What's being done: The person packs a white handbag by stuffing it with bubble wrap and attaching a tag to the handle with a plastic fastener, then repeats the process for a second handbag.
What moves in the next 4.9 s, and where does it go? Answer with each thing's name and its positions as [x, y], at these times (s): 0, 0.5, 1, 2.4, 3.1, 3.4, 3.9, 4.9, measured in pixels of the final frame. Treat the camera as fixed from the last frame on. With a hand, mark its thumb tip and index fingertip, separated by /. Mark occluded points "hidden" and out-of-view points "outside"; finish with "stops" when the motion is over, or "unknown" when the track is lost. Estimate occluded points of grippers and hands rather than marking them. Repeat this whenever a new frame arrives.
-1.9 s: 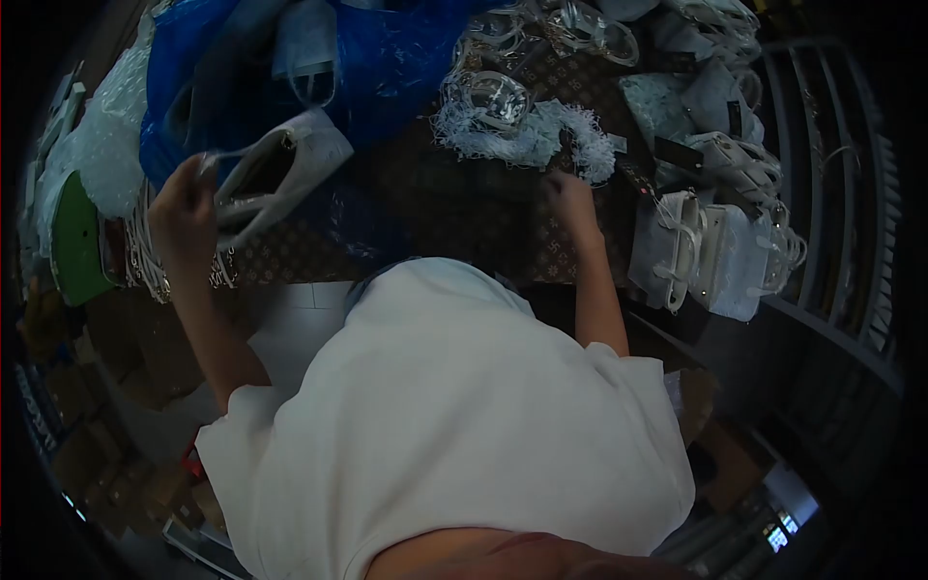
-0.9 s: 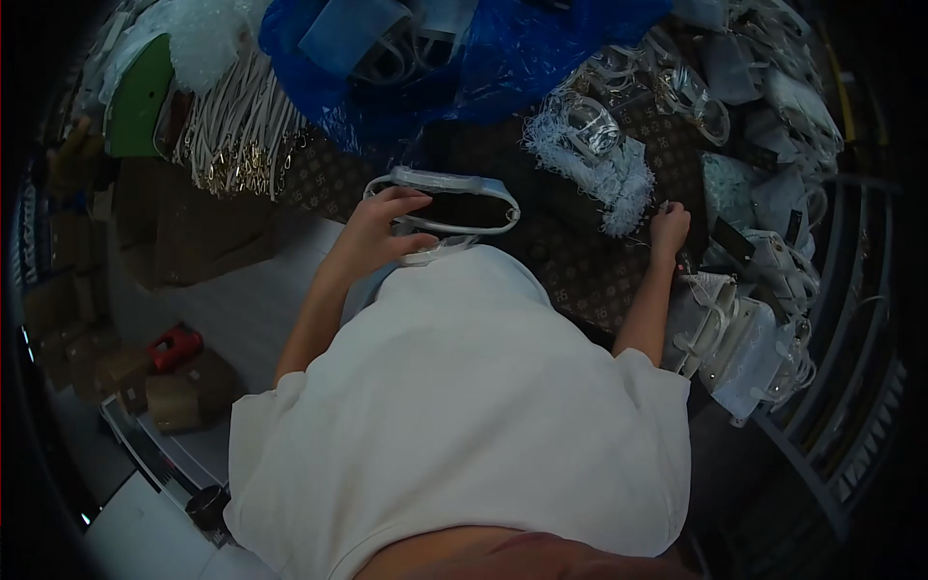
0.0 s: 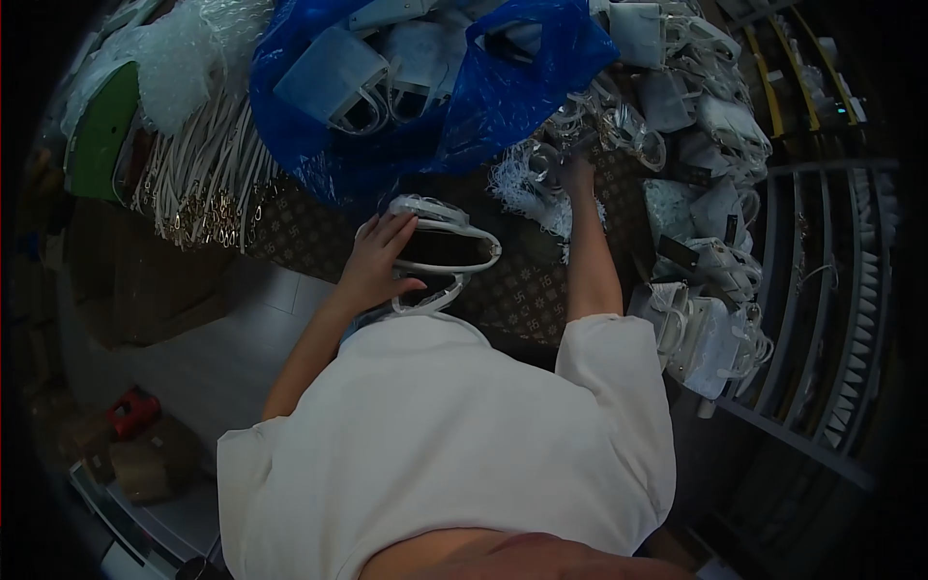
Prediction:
white handbag: [442, 246] [443, 254] [447, 246] [465, 253] [458, 260] [458, 260] [458, 260] [451, 246]
coiled white strap in clear packet: [577, 142] [577, 171] [432, 252] hidden hidden hidden hidden hidden
clear bubble wrap sheet: hidden hidden hidden hidden [212, 18] [185, 113] [303, 198] [533, 200]
left hand: [418, 283]/[416, 217] [411, 279]/[410, 224] [414, 276]/[407, 214] [368, 250]/[373, 227] [216, 37]/[217, 37] [193, 217]/[188, 209] [223, 249]/[249, 205] [392, 264]/[409, 231]
right hand: [556, 160]/[564, 150] [587, 172]/[591, 167] [474, 251]/[471, 237] [410, 267]/[404, 254] [331, 170]/[325, 122] [227, 189]/[201, 113] [366, 146]/[371, 125] [510, 243]/[526, 206]

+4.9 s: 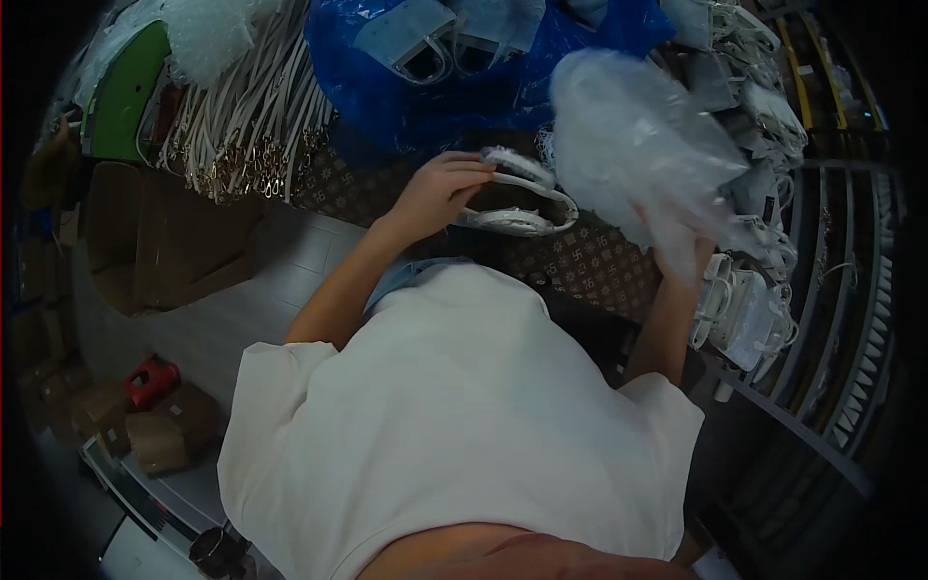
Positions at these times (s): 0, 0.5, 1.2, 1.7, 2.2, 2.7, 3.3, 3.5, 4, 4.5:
white handbag: [515, 200] [524, 202] [518, 204] [519, 215] [500, 223] [493, 218] [505, 204] [509, 202] [514, 198] [517, 194]
left hand: [475, 207]/[494, 175] [483, 215]/[492, 147] [468, 207]/[472, 206] [469, 224]/[473, 214] [458, 248]/[461, 239] [446, 256]/[442, 244] [460, 244]/[483, 229] [462, 240]/[482, 226] [482, 242]/[491, 232] [489, 247]/[497, 237]
right hand: [618, 187]/[634, 154] [500, 203]/[494, 195] [488, 208]/[480, 197] [481, 234]/[470, 216] [465, 233]/[473, 230] [486, 231]/[495, 225] [511, 207]/[515, 196] [510, 214]/[510, 208] [523, 200]/[529, 193] [513, 215]/[517, 206]

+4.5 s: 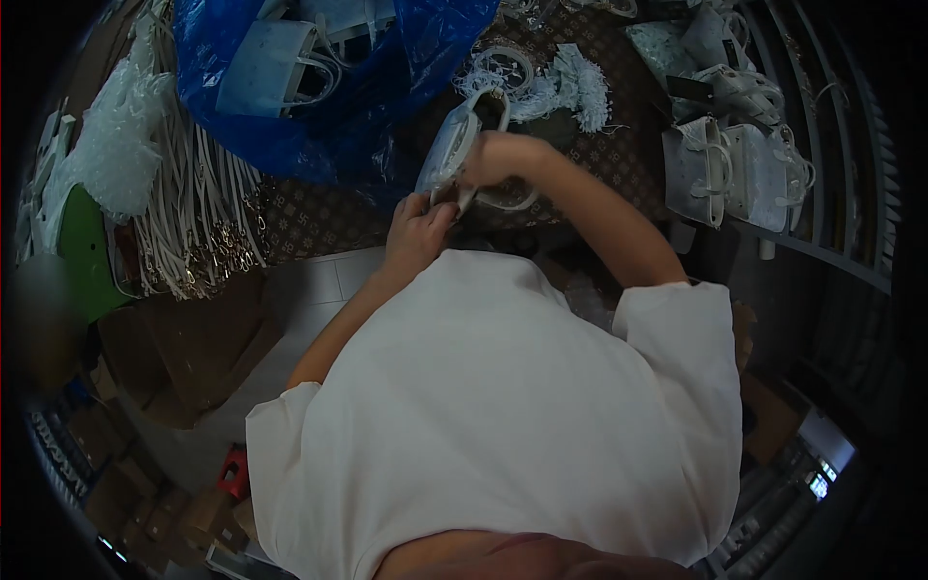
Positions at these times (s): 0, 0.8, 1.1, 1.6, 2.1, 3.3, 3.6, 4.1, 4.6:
white handbag: [461, 152] [458, 151] [367, 153] [349, 139] stops
dark green hang tag: hidden hidden hidden hidden hidden hidden hidden [450, 151] [448, 202]
thin white plastic tag fastener: hidden hidden hidden [541, 118] [577, 161] [625, 158] [643, 170] [588, 151] [461, 182]
left hand: [450, 222]/[452, 209] [442, 222]/[443, 205] [366, 222]/[362, 216] [400, 199]/[403, 187] [522, 168]/[529, 159] [450, 128]/[436, 119] [422, 185]/[411, 157] [454, 163]/[445, 144] [439, 194]/[436, 175]
right hand: [461, 177]/[463, 165] [494, 88]/[501, 83] [514, 146]/[520, 145] [544, 118]/[546, 112] [584, 181]/[588, 179] [644, 176]/[638, 167] [655, 168]/[649, 159] [609, 162]/[598, 154] [475, 181]/[476, 181]

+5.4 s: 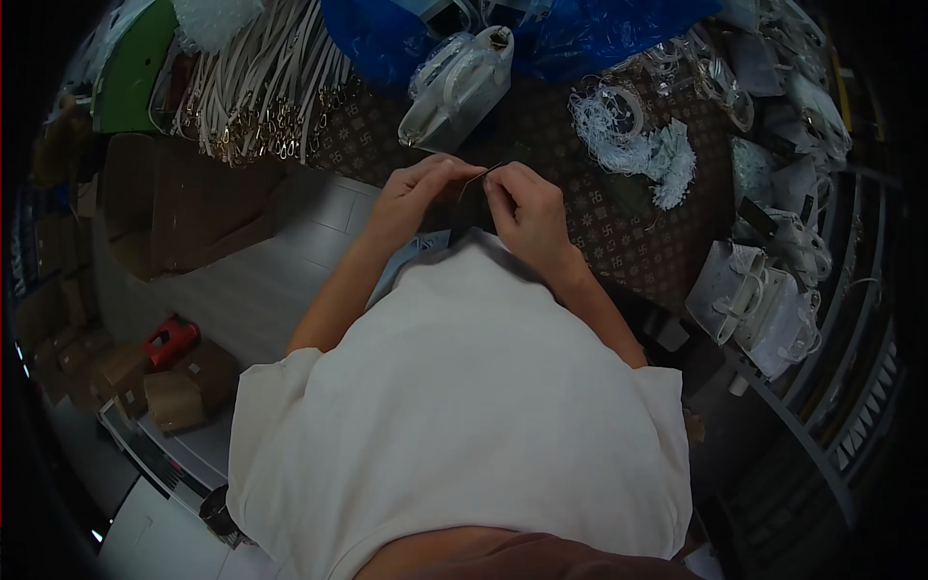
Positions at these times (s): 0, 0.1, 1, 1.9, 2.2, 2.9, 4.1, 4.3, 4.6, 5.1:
white handbag: [458, 91] [458, 91] [458, 91] [473, 95] [464, 89] [464, 89] [492, 78] [530, 106] [697, 156] [748, 185]
dark green hang tag: [468, 206] [462, 210] [438, 167] [468, 172] [462, 172] [454, 196] [472, 135] [540, 139] [634, 153] [693, 145]
thin white plastic tag fastener: [476, 178] [473, 180] [472, 149] [480, 139] [462, 129] [458, 141] hidden hidden hidden hidden
left hand: [463, 190]/[477, 171] [460, 182]/[471, 173] [445, 149]/[442, 146] [443, 164]/[451, 158] [428, 148]/[428, 142] [455, 153]/[459, 155] [436, 131]/[426, 114] [451, 129]/[455, 116] [550, 109]/[558, 52] [489, 151]/[495, 121]
right hand: [492, 185]/[494, 185] [485, 191]/[488, 191] [485, 153]/[483, 151] [497, 140]/[493, 139] [490, 160]/[487, 166] [472, 173]/[477, 154] [491, 125]/[490, 104] [521, 136]/[521, 118] [695, 170]/[706, 165] [755, 188]/[760, 194]

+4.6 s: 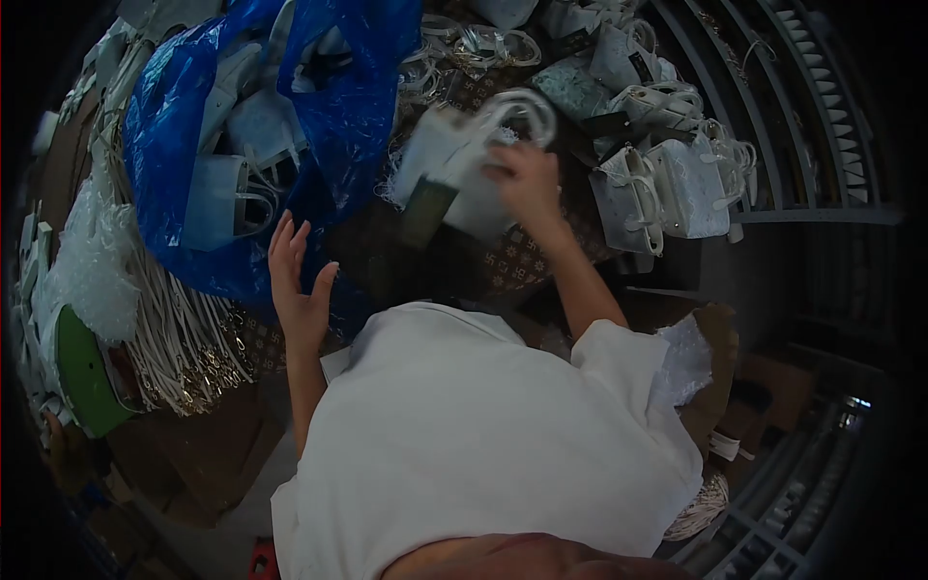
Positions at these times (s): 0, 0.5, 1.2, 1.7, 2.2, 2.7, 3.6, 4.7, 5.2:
white handbag: [464, 171] [562, 112] [564, 107] [547, 115] stops
white handbag: [216, 200] [216, 200] [216, 200] [214, 199] [339, 270] [334, 244] [326, 256] [371, 289] [380, 281]
coiled white strap in clear packet: [418, 164] [418, 164] [418, 164] [421, 161] [423, 167] [457, 132] [299, 256] hidden hidden
dark green hang tag: [426, 212] [480, 140] [529, 83] hidden hidden hidden hidden hidden hidden
left hand: [331, 260]/[296, 223] [348, 290]/[334, 265] [343, 250]/[334, 236] [249, 193]/[247, 202] [234, 264]/[236, 256] [311, 254]/[301, 243] [314, 292]/[297, 268] [344, 321]/[343, 315] [347, 305]/[336, 286]
right hand: [487, 170]/[492, 156] [575, 105]/[584, 104] [536, 112]/[536, 106] [440, 147]/[445, 135] [428, 160]/[432, 138] [481, 129]/[492, 112] [346, 232]/[323, 219] [371, 298]/[367, 284] [420, 218]/[424, 226]

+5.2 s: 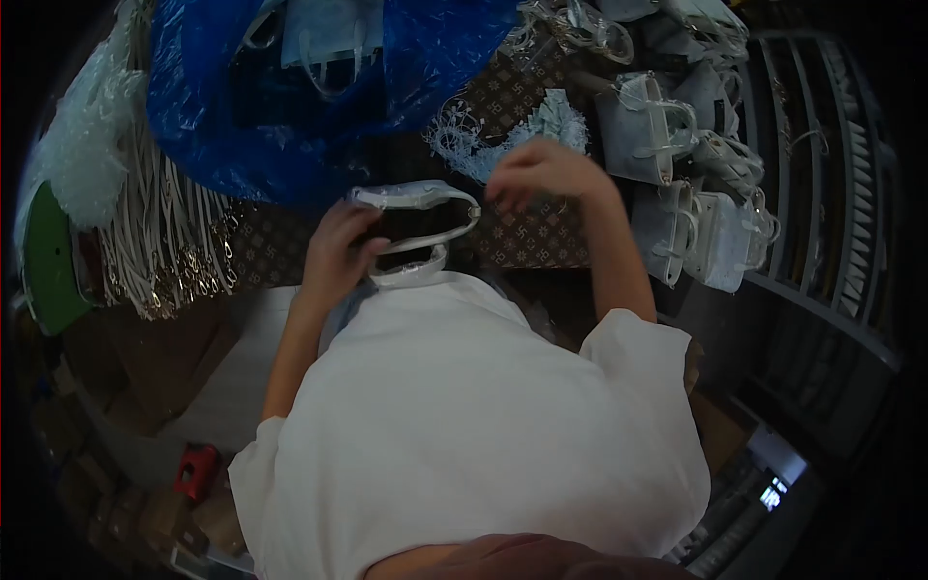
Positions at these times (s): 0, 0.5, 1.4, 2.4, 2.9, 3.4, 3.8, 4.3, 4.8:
clear bubble wrap sheet: hidden hidden hidden hidden [96, 173] [217, 311] [266, 250] [181, 295] [208, 217]
small white desiccant packet: hidden [558, 100] [422, 209] hidden hidden hidden hidden hidden hidden
left hand: [381, 245]/[375, 222] [385, 248]/[372, 194] [383, 247]/[367, 187] [159, 196]/[155, 196] [133, 179]/[127, 174] [195, 318]/[203, 305] [223, 303]/[250, 301] [166, 341]/[164, 332] [224, 266]/[212, 238]
right hand: [495, 180]/[493, 188] [554, 104]/[557, 98] [448, 206]/[441, 192] [403, 148]/[393, 140] [340, 162]/[331, 153] [272, 263]/[251, 257] [266, 231]/[275, 220] [199, 208]/[209, 181] [218, 197]/[220, 189]

